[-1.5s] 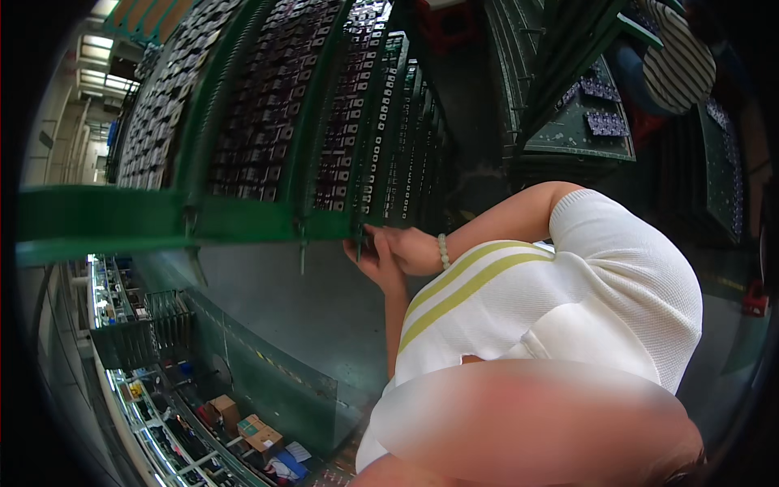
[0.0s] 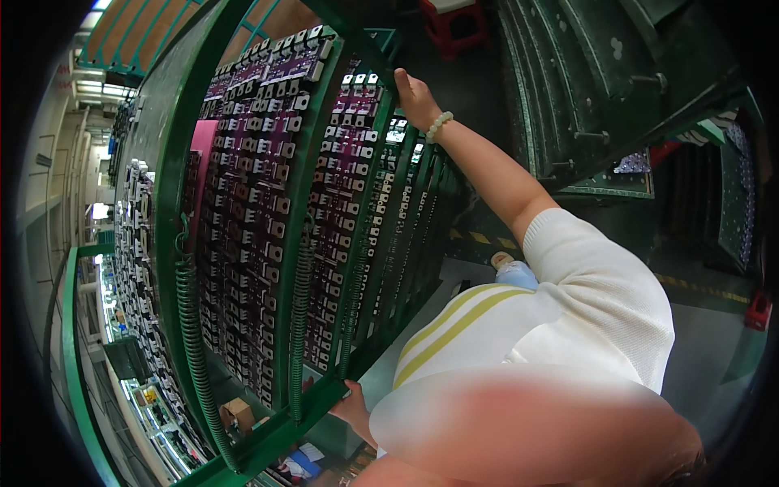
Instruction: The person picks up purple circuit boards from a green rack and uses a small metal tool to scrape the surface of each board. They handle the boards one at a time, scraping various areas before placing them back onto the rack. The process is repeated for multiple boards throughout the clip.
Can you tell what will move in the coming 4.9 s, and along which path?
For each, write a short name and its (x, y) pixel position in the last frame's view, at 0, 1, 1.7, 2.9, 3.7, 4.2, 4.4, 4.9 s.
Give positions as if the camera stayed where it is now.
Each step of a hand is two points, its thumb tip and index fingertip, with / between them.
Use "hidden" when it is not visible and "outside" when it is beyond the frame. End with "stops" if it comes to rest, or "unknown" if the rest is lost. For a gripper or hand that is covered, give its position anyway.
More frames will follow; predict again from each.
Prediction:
green wheeled shelf rack: (286, 237) (285, 218) (272, 214) (276, 215) (293, 201) (285, 181) (303, 171) (299, 172)
left hand: (344, 378)/(305, 386) (340, 385)/(317, 390) (325, 388)/(317, 393) (322, 402)/(326, 416) (413, 151)/(410, 165) (420, 183)/(423, 175) (417, 180)/(423, 172) (414, 179)/(420, 167)
right hand: (398, 69)/(390, 90) (395, 86)/(394, 95) (406, 88)/(402, 98) (386, 131)/(396, 149) (265, 110)/(267, 114) (190, 146)/(188, 146) (192, 144)/(190, 145) (197, 139)/(191, 138)

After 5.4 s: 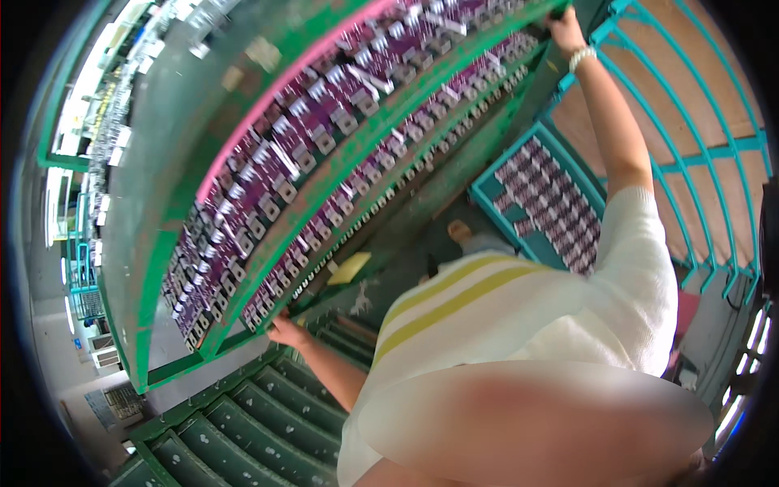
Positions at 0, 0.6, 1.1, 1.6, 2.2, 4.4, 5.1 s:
green wheeled shelf rack: (323, 170) (326, 143) stops
purple circuit board: hidden outside outside (176, 30) (179, 30) hidden (287, 482)
left hand: (268, 311)/(280, 313) (232, 376)/(220, 390) (218, 1)/(151, 0) (143, 62)/(140, 44) (105, 56)/(123, 41) unknown

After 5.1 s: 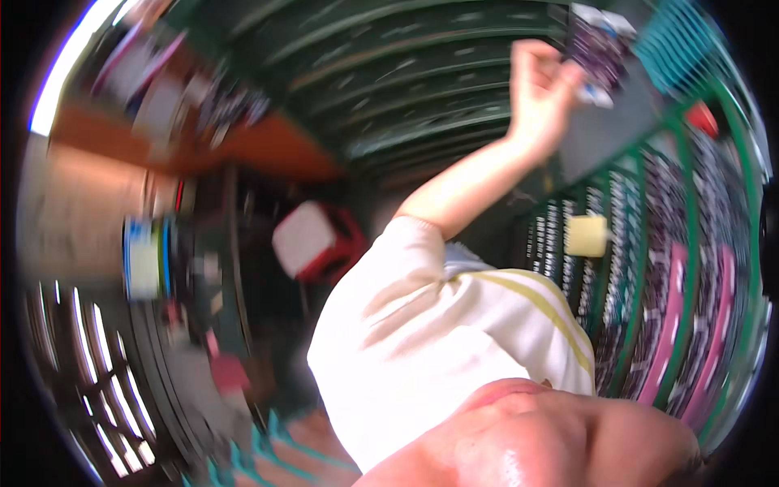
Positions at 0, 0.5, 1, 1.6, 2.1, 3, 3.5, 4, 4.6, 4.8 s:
purple circuit board: (598, 54) (336, 180) (290, 328) (312, 362) (293, 359) (322, 379) (542, 418) (627, 395) (592, 394) (579, 398)
small metal scraper blade: hidden (214, 274) (214, 274) (214, 274) (214, 277) (240, 387) (504, 479) (628, 453) (609, 473) (600, 474)
left hand: (577, 72)/(549, 52) (336, 196)/(325, 197) (297, 333)/(300, 342) (316, 366)/(324, 371) (296, 363)/(302, 368) (331, 370)/(343, 378) outside (661, 173)/(658, 171) (608, 388)/(611, 393) (591, 398)/(590, 404)

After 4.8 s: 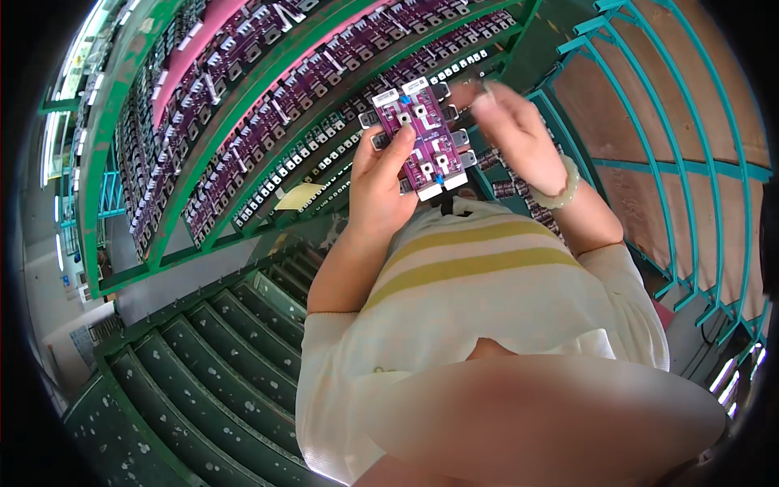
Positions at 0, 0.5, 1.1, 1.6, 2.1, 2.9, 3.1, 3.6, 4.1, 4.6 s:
purple circuit board: (420, 139) (455, 143) (456, 144) (446, 138) (443, 134) (451, 145) (465, 152) (473, 153) (477, 154) (467, 153)
small metal scraper blade: (480, 91) (514, 83) (522, 116) (520, 143) (500, 146) (582, 143) (580, 146) (562, 148) (557, 153) (564, 159)
left hand: (406, 127)/(414, 110) (447, 132)/(442, 111) (444, 141)/(441, 115) (433, 134)/(433, 108) (434, 132)/(432, 109) (401, 111)/(451, 110) (408, 107)/(450, 115) (423, 108)/(462, 87) (429, 109)/(462, 100) (411, 110)/(446, 109)
right hand: (482, 96)/(464, 89) (485, 115)/(492, 98) (489, 136)/(490, 112) (486, 158)/(488, 134) (475, 167)/(478, 142) (517, 133)/(496, 124) (513, 139)/(498, 130) (508, 128)/(495, 129) (509, 119)/(495, 128) (504, 118)/(493, 129)

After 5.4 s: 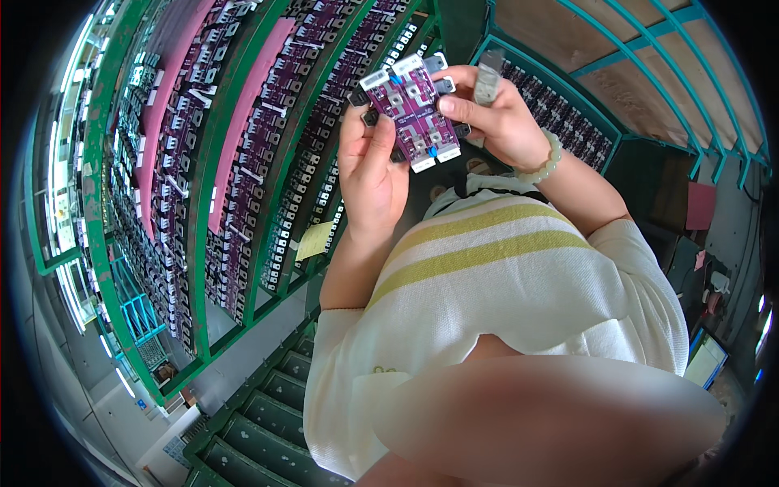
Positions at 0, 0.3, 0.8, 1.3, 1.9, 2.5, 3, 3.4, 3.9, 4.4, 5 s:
purple circuit board: (410, 114) (412, 117) (417, 117) (436, 122) (462, 120) (463, 120) (468, 105) (460, 105) (455, 104) (379, 100) (64, 160)
small metal scraper blade: (488, 78) (494, 164) (533, 91) (550, 108) (569, 111) (567, 113) (586, 126) (575, 130) (572, 120) (486, 35) hidden
left hand: (376, 117)/(381, 87) (376, 116)/(413, 90) (381, 127)/(403, 87) (372, 119)/(424, 89) (397, 113)/(460, 96) (397, 117)/(450, 88) (405, 113)/(420, 85) (391, 111)/(407, 87) (390, 113)/(399, 89) (310, 151)/(312, 117) (141, 326)/(122, 331)
right hand: (443, 105)/(430, 88) (460, 131)/(443, 127) (482, 88)/(457, 66) (499, 111)/(480, 83) (523, 110)/(504, 85) (524, 112)/(507, 88) (535, 108)/(524, 79) (525, 113)/(512, 88) (518, 106)/(507, 82) (426, 63)/(402, 43) (50, 139)/(56, 135)

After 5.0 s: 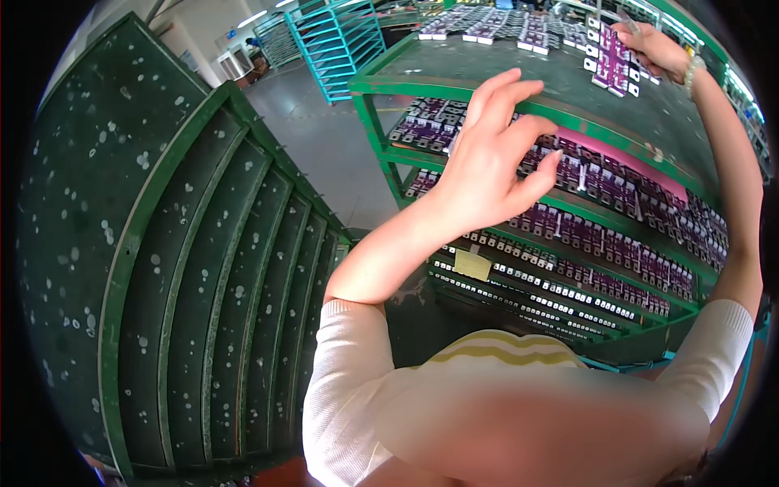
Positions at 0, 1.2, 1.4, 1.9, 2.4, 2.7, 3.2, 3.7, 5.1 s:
purple circuit board: (612, 58) (577, 57) (586, 58) (577, 53) (587, 54) (587, 54) (587, 54) hidden hidden
small metal scraper blade: (628, 23) (596, 60) (605, 61) (591, 56) hidden hidden hidden (653, 336) (643, 376)
purple circuit board: hidden hidden hidden hidden (734, 175) (748, 194) (753, 204) (597, 294) (605, 369)
left hand: (552, 157)/(554, 131) (514, 54)/(529, 44) (514, 54)/(528, 42) (513, 54)/(526, 42) (488, 48)/(499, 29) (517, 46)/(525, 24) (629, 179)/(651, 138) (600, 282)/(609, 282) (623, 354)/(631, 352)
right hand: (620, 35)/(613, 34) (585, 78)/(579, 53) (590, 76)/(589, 54) (578, 67)/(580, 49) unknown

